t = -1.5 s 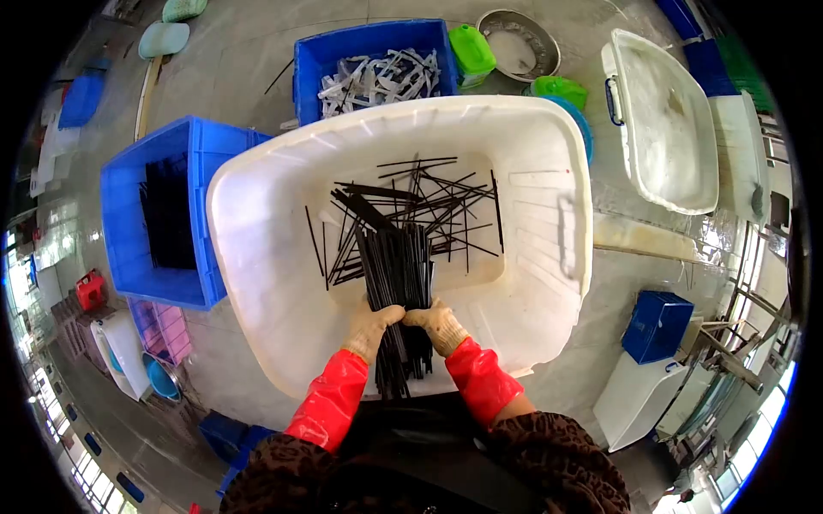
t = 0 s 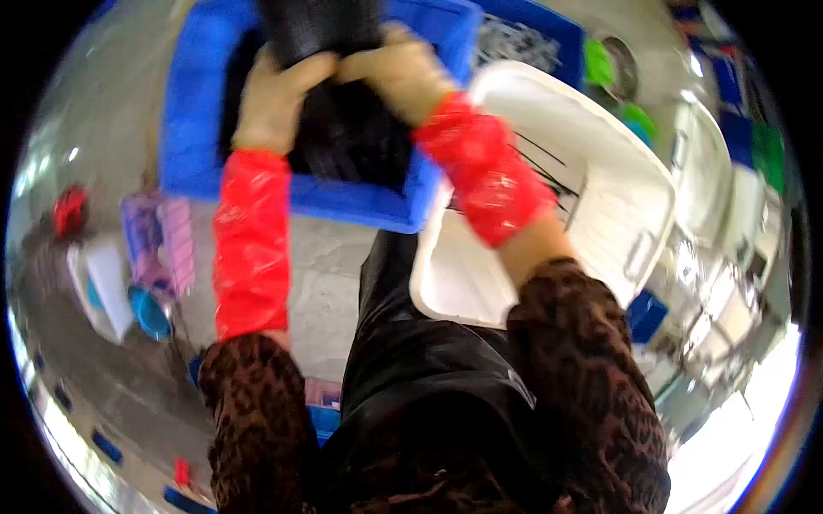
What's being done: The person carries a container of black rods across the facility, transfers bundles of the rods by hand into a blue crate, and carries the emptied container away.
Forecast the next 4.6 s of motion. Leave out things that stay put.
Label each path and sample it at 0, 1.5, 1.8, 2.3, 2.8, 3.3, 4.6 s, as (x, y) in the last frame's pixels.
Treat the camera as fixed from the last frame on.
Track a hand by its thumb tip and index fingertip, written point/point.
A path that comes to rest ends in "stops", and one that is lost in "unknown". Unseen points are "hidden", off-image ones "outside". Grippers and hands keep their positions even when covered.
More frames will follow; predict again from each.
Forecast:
large white plastic tub with blue handle: (553, 206) (598, 216) (620, 252) (611, 291) (614, 274) (592, 241) (576, 214)
thin bundle of black rods: (547, 180) (564, 206) (596, 220) (594, 293) (597, 297) (613, 268) (615, 222)
left hand: (334, 75)/(326, 51) (621, 331)/(617, 316) (654, 377)/(658, 360) (642, 393)/(650, 376) (628, 373)/(631, 356) (559, 330)/(544, 318) (584, 234)/(570, 226)
right hand: (353, 94)/(357, 68) (633, 328)/(627, 324) (607, 353)/(607, 350) (593, 379)/(591, 373) (603, 366)/(600, 363) (597, 330)/(594, 325) (622, 244)/(619, 241)

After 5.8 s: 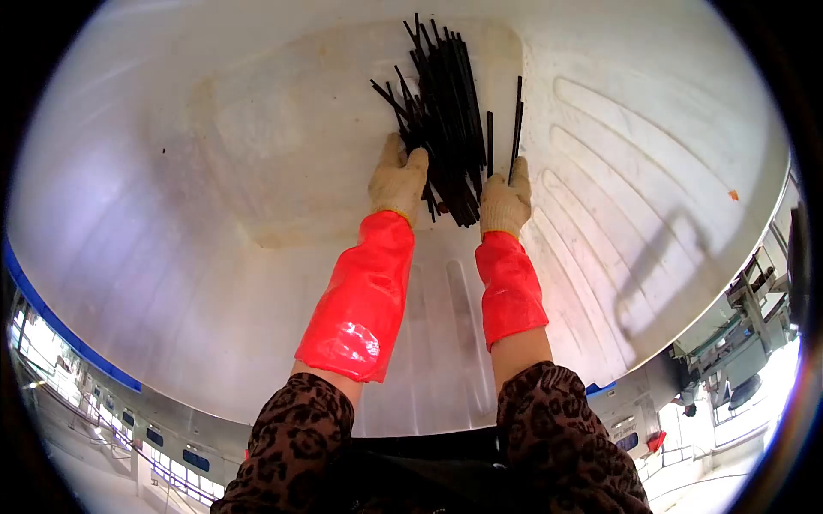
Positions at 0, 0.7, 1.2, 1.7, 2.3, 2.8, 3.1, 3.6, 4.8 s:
thin bundle of black rods: (445, 122) (444, 125) (404, 137) (293, 280) outside outside outside outside hidden
left hand: (419, 162)/(394, 148) (416, 166)/(389, 156) (431, 156)/(408, 150) (355, 283)/(362, 262) outside outside outside outside unknown
right hand: (496, 175)/(520, 158) (491, 184)/(511, 170) (420, 169)/(434, 152) (372, 336)/(373, 295) outside outside outside unknown

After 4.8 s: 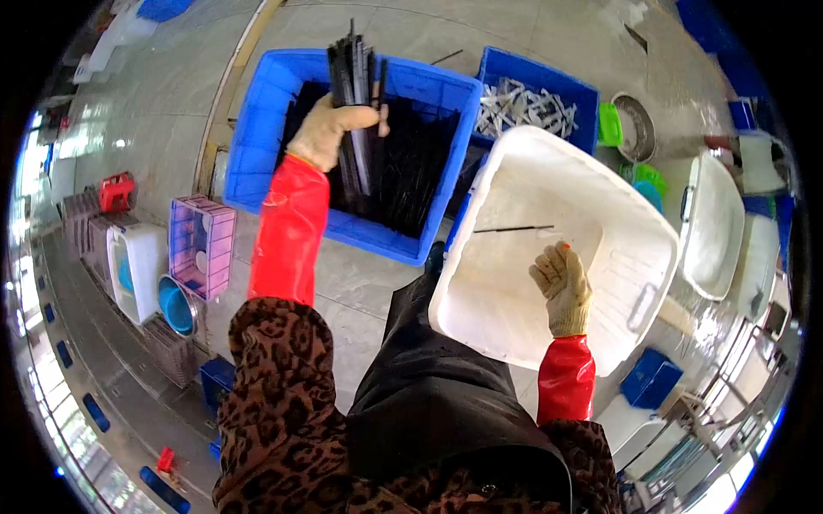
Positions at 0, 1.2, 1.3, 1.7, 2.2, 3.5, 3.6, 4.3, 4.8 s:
large white plastic tub with blue handle: (550, 251) (550, 251) (550, 251) (550, 251) (550, 251) (605, 339) (584, 373) (585, 416) (567, 459)
pair of thin black rods: (514, 229) (511, 232) (513, 232) (580, 218) hidden hidden hidden hidden hidden
left hand: (375, 124)/(383, 107) (475, 180)/(444, 173) (473, 183)/(442, 175) (475, 210)/(452, 193) (471, 215)/(452, 200) (582, 458)/(588, 446) (579, 472)/(584, 463) (594, 490)/(596, 479) (607, 491)/(606, 481)
right hand: (580, 260)/(563, 253) (523, 225)/(524, 233) (527, 224)/(527, 231) (599, 207)/(591, 206) (492, 231)/(493, 219) (558, 469)/(566, 456) (554, 487)/(560, 476) (619, 473)/(619, 469) outside

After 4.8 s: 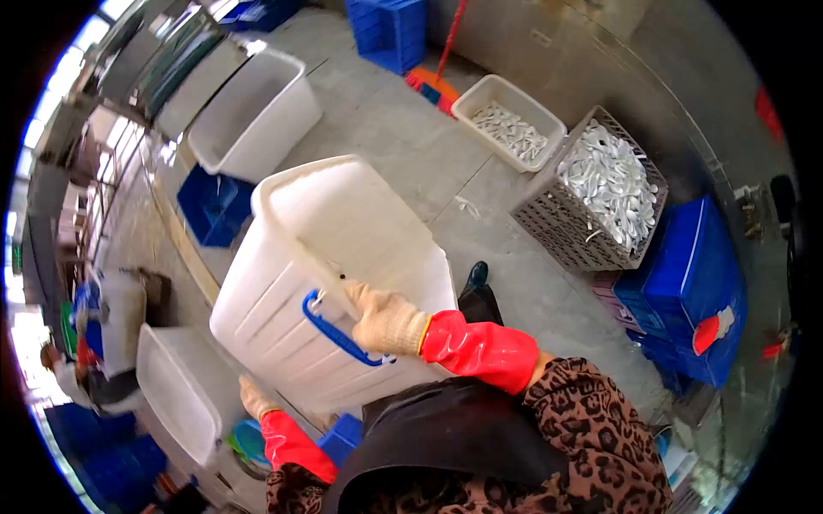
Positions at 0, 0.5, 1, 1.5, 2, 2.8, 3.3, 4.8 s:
large white plastic tub with blue handle: (337, 276) (502, 112) (577, 114) (513, 134) (411, 311) outside outside outside
left hand: (241, 381)/(253, 387) (435, 121)/(438, 120) (561, 93)/(544, 98) (464, 142)/(455, 176) (369, 512)/(379, 490) outside outside outside
right hand: (359, 330)/(344, 300) (658, 176)/(655, 169) (654, 244)/(659, 225) (624, 191)/(618, 178) (556, 366)/(544, 344) outside outside outside

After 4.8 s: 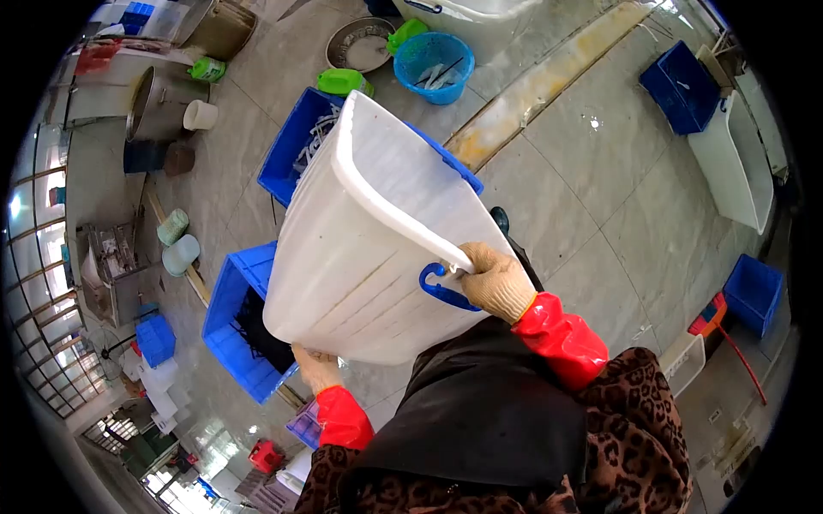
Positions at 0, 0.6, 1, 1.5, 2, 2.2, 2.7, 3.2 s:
large white plastic tub with blue handle: (382, 238) (335, 233) (386, 275) (431, 280) (413, 321) (384, 340) (386, 387) (416, 353)
left hand: (297, 348)/(300, 338) (301, 348)/(308, 329) (414, 365)/(427, 358) (494, 392)/(482, 386) (397, 418)/(411, 407) (353, 424)/(369, 419) (350, 430)/(354, 420) (369, 424)/(382, 405)
right hand: (463, 284)/(454, 271) (353, 314)/(345, 294) (439, 363)/(433, 359) (521, 370)/(518, 367) (490, 384)/(487, 379) (446, 404)/(440, 397) (419, 445)/(429, 417) (484, 427)/(478, 405)

